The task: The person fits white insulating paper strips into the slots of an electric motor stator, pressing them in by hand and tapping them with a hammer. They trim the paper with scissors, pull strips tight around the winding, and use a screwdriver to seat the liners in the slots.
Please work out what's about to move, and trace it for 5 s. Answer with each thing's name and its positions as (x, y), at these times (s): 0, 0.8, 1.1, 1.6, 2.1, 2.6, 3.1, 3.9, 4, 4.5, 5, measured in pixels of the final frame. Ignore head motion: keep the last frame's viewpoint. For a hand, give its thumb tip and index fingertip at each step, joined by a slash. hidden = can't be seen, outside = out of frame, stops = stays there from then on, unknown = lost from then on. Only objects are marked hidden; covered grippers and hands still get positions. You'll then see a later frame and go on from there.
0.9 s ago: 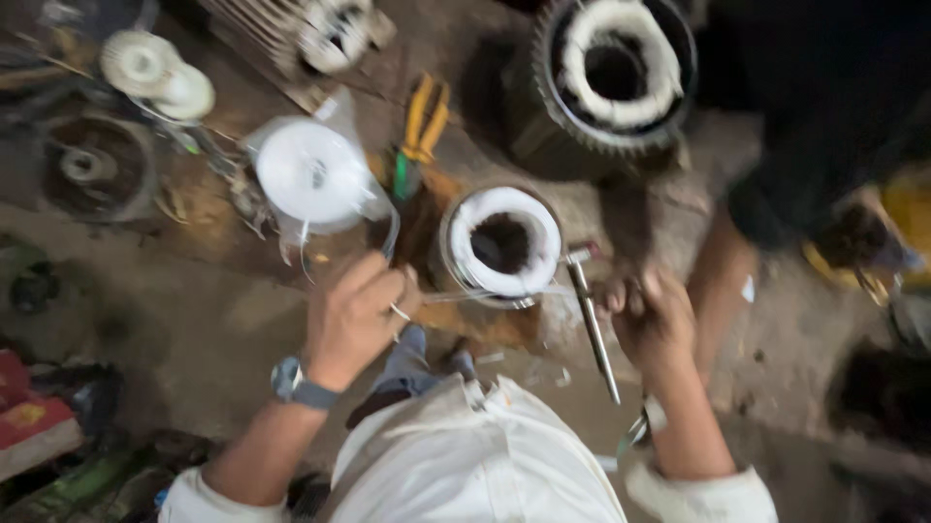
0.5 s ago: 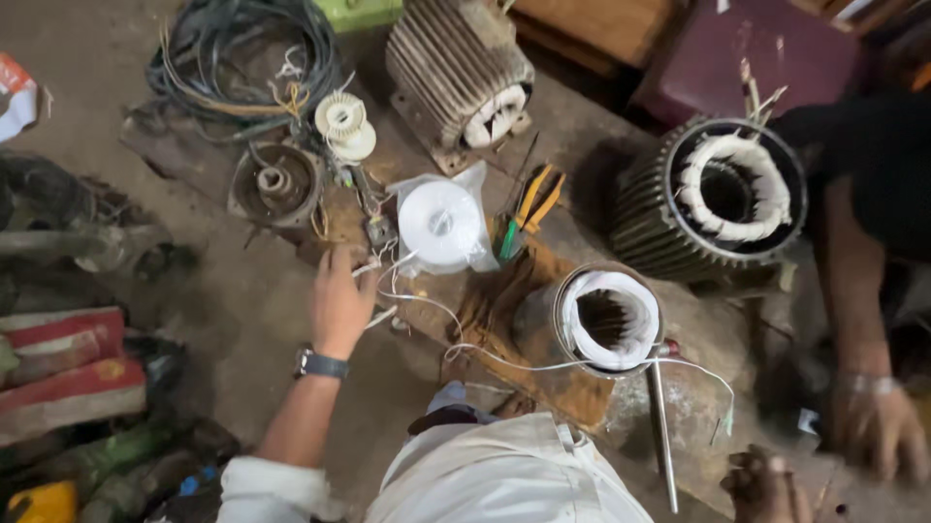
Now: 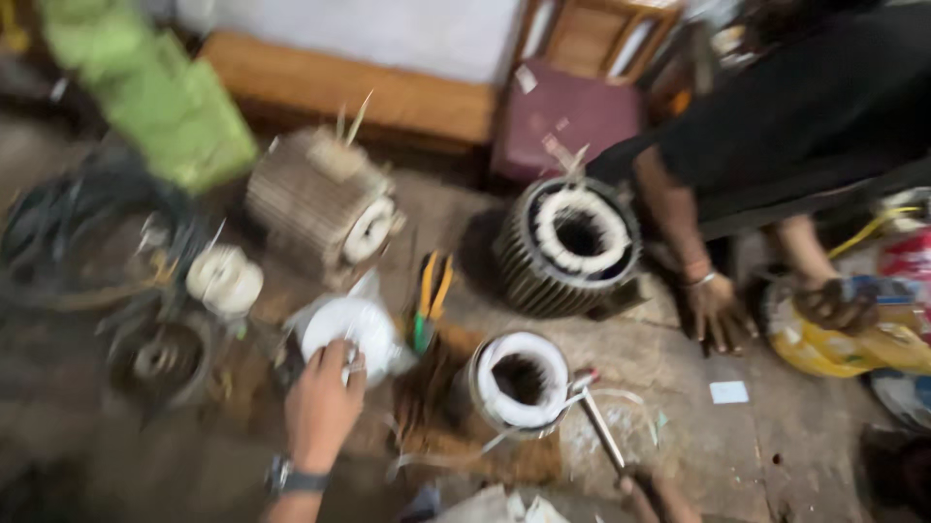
yellow-handled pliers: (432, 302) (431, 298) (427, 286) outside (680, 500) (640, 485) (542, 446) (543, 449) (539, 446) (632, 442) (668, 447)
white binding strip: (495, 440) (495, 440) (495, 440) (495, 440) (549, 387) (495, 456) (527, 481) (519, 487) (511, 485) outside outside
left hand: (362, 353)/(354, 340) (451, 302)/(425, 296) (450, 292)/(420, 281) outside/(546, 479) (545, 417)/(532, 373) (498, 429)/(486, 443) (541, 470)/(529, 477) (530, 478)/(516, 477) (525, 480)/(510, 479) outside outside
right hand: (618, 461)/(623, 451) outside outside outside/(609, 485) outside/(671, 502) (637, 518)/(623, 494) (565, 492)/(525, 453) (543, 480)/(528, 493) (535, 483)/(529, 489) (632, 470)/(643, 437) (621, 513)/(624, 496)

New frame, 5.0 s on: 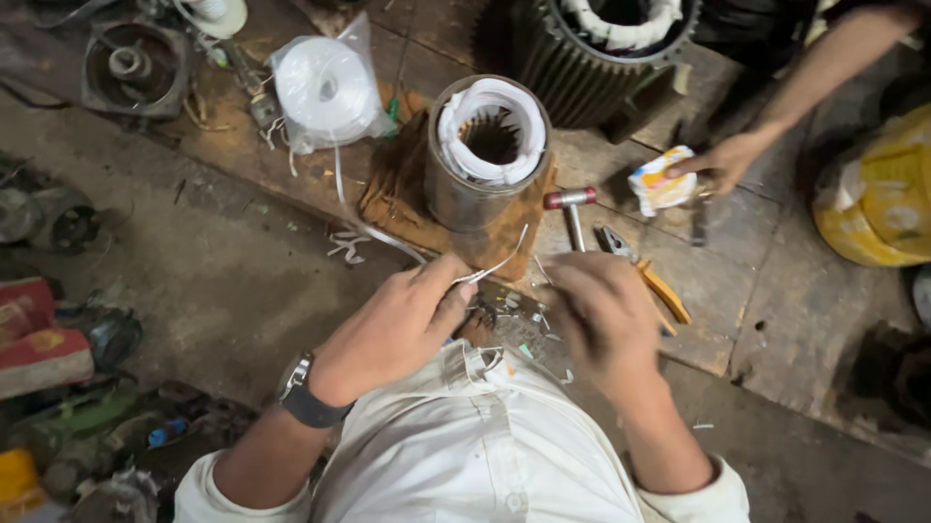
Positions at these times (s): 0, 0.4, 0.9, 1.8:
white binding strip: (463, 279) (465, 278) (445, 215) (550, 135)
left hand: (467, 292)/(455, 286) (463, 290)/(467, 266) (434, 219)/(434, 182) (459, 187)/(473, 173)
right hand: (556, 294)/(561, 271) (493, 302)/(478, 267) (555, 226)/(534, 220) (560, 150)/(557, 126)

